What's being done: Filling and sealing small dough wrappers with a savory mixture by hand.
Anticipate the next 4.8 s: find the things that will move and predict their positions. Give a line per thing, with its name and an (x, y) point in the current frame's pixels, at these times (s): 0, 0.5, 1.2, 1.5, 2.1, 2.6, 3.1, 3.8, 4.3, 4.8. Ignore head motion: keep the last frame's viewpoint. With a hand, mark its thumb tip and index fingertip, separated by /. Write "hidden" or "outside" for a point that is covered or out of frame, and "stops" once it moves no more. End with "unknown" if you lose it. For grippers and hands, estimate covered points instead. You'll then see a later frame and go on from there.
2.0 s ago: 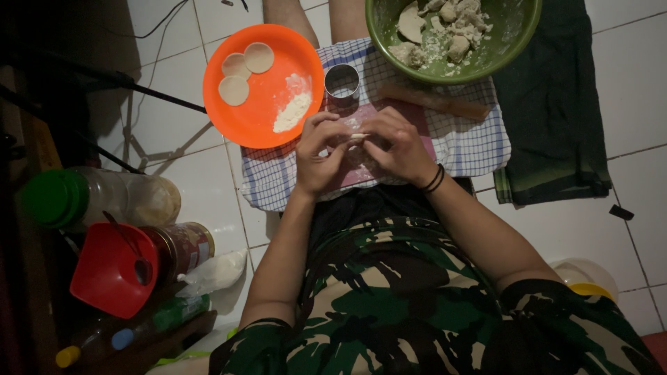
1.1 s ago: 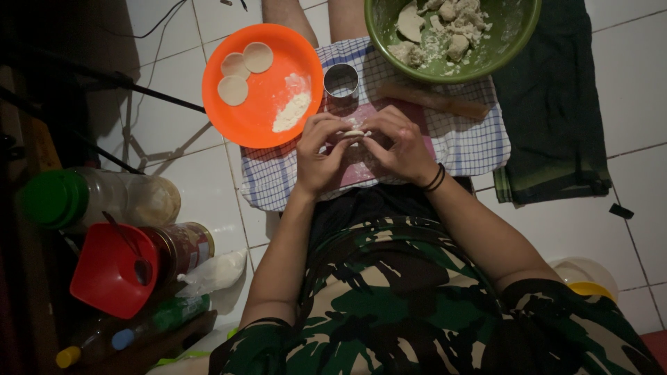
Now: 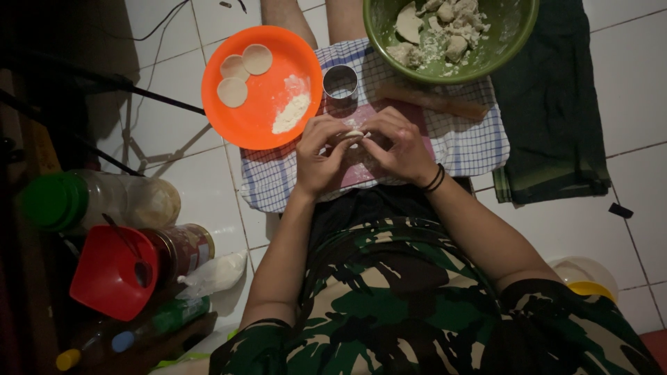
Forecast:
small white dough wrapper: (354, 133) (355, 134) (354, 136) (354, 132) (356, 132) (358, 135) (358, 135) (362, 133) (367, 120) (366, 120)
left hand: (358, 139)/(352, 130) (358, 140)/(351, 130) (354, 138)/(349, 132) (355, 138)/(350, 128) (354, 137)/(350, 128) (356, 138)/(357, 135) (355, 138)/(352, 135) (353, 132)/(356, 130) (364, 125)/(363, 116) (361, 123)/(359, 116)
right hand: (361, 139)/(362, 132) (361, 140)/(361, 132) (363, 140)/(363, 137) (361, 137)/(360, 131) (365, 137)/(362, 130) (365, 141)/(358, 130) (363, 140)/(360, 131) (368, 140)/(362, 129) (372, 130)/(368, 123) (370, 132)/(367, 120)

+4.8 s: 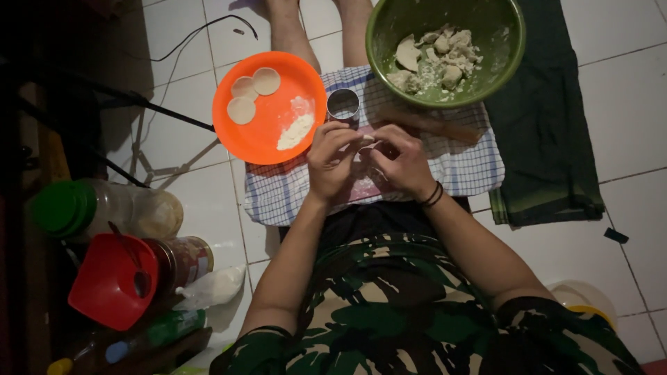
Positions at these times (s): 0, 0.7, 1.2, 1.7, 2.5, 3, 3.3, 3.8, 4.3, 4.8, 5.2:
left hand: (363, 140)/(362, 134) (371, 136)/(377, 133) (366, 136)/(364, 130) (366, 135)/(369, 124) (369, 134)/(369, 117) (372, 137)/(371, 120) (369, 132)/(369, 120) (375, 138)/(372, 114) (374, 137)/(367, 110) (370, 135)/(367, 126) (374, 136)/(375, 123)
right hand: (371, 149)/(369, 138) (377, 142)/(380, 137) (377, 140)/(379, 132) (374, 141)/(380, 137) (376, 142)/(377, 126) (366, 150)/(366, 130) (370, 144)/(374, 121) stops

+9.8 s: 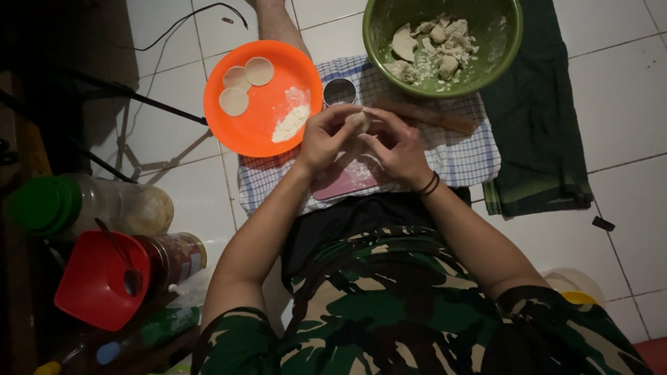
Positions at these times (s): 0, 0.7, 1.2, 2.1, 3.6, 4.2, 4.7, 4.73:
small white dough wrapper: (359, 122) (357, 121) (364, 122) (349, 132) (351, 139) (351, 140) (357, 147) (356, 149)
left hand: (362, 120)/(362, 105) (362, 124)/(365, 102) (364, 127)/(368, 106) (348, 135)/(346, 122) (352, 145)/(347, 133) (348, 144)/(342, 135) (351, 151)/(356, 143) (352, 153)/(356, 144)
right hand: (361, 138)/(364, 111) (363, 137)/(363, 114) (367, 131)/(368, 111) (360, 135)/(357, 131) (359, 145)/(358, 136) (358, 144)/(359, 137) (362, 146)/(354, 144) (361, 146)/(354, 144)

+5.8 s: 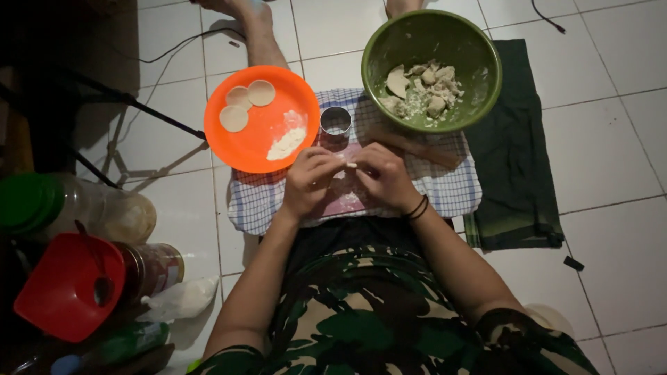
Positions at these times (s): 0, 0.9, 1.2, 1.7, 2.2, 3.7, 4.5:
small white dough wrapper: (351, 165) (344, 158) (342, 160) (344, 155) (342, 159) (355, 142) (358, 140)
left hand: (339, 167)/(346, 162) (339, 163)/(337, 155) (335, 161)/(340, 158) (339, 161)/(338, 152) (336, 160)/(340, 163) (355, 144)/(352, 142) (356, 143)/(355, 138)
right hand: (356, 169)/(352, 163) (349, 167)/(350, 155) (340, 171)/(341, 156) (344, 165)/(346, 149) (349, 165)/(349, 162) (354, 146)/(355, 143) (360, 146)/(359, 141)

